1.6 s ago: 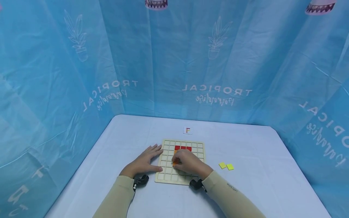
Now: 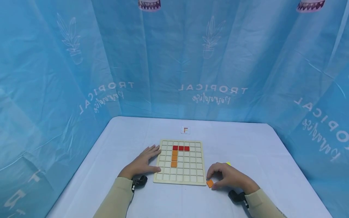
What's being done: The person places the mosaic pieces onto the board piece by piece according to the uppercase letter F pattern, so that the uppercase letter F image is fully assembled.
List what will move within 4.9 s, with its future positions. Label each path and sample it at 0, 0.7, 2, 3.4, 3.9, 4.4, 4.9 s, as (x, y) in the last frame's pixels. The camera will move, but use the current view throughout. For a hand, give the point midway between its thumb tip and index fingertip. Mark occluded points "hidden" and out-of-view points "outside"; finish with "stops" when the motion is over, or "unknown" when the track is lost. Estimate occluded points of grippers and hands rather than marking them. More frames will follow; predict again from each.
orange square tile: (210, 183) (210, 176) (175, 169) stops
yellow square tile: (221, 164) (221, 164) (221, 164) (221, 164) (222, 163) (217, 159) (199, 157)
right hand: (205, 182) (205, 175) (169, 169) (206, 153) (216, 164) (211, 159) (194, 157)

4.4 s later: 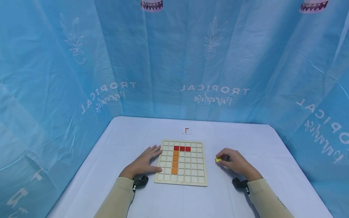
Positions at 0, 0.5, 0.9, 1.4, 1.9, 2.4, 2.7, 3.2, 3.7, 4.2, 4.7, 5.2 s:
yellow square tile: (218, 160) (200, 157) (184, 159) (180, 159) stops
yellow square tile: (229, 166) (229, 166) (229, 166) (229, 166) (229, 166) (229, 166) (229, 166) (227, 167) (207, 162) (191, 160) (188, 159) (186, 159)
right hand: (213, 160) (195, 157) (180, 159) (175, 158) (186, 155) (217, 160) (223, 166) (221, 166) (202, 162) (186, 160) (183, 159) (181, 159)

